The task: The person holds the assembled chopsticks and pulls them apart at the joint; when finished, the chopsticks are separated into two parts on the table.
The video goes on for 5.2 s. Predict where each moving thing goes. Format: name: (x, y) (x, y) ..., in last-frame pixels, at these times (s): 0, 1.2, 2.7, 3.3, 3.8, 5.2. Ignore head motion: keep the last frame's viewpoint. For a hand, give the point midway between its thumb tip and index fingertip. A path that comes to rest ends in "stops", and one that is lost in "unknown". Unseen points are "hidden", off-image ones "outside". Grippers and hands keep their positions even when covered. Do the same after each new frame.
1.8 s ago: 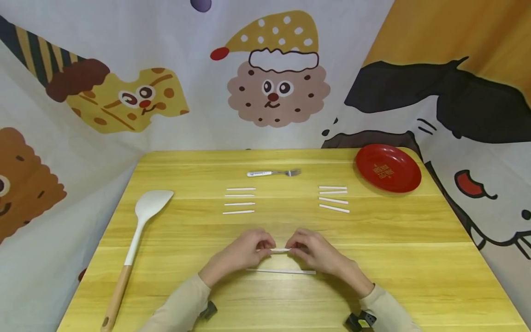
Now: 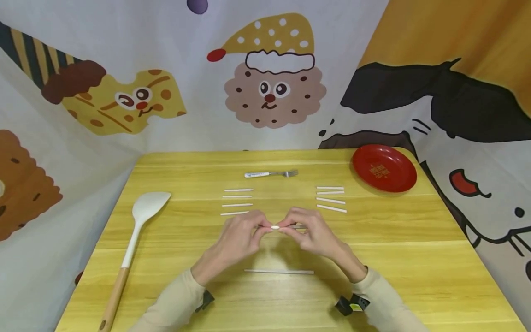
white chopstick tip half: (264, 227) (179, 207) (236, 213) (240, 222) stops
white chopstick handle half: (290, 227) (365, 211) (339, 212) (332, 216) (331, 217) hidden
left hand: (273, 231) (193, 211) (240, 214) (246, 225) (246, 224) (264, 253)
right hand: (280, 231) (353, 214) (336, 213) (327, 215) (325, 216) (317, 219)

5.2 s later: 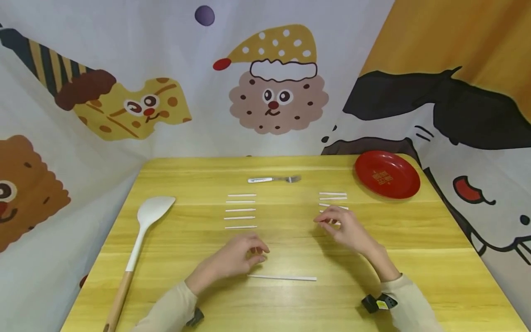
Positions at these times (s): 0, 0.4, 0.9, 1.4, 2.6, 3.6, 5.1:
white chopstick tip half: (265, 277) (265, 277) (269, 277) (268, 261) (249, 236) (225, 226) (241, 236)
white chopstick handle half: (300, 279) (300, 279) (298, 278) (294, 263) (319, 232) (346, 222) (337, 233)
left hand: (267, 258) (272, 273) (271, 279) (272, 264) (257, 242) (234, 228) (248, 239)
right hand: (320, 224) (319, 230) (293, 277) (291, 266) (311, 238) (339, 224) (330, 233)

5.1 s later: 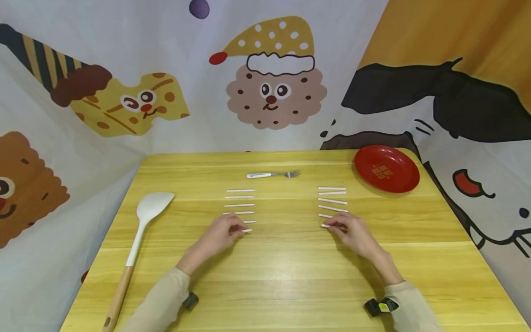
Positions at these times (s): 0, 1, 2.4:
right hand: (329, 228) (326, 228) (332, 194)

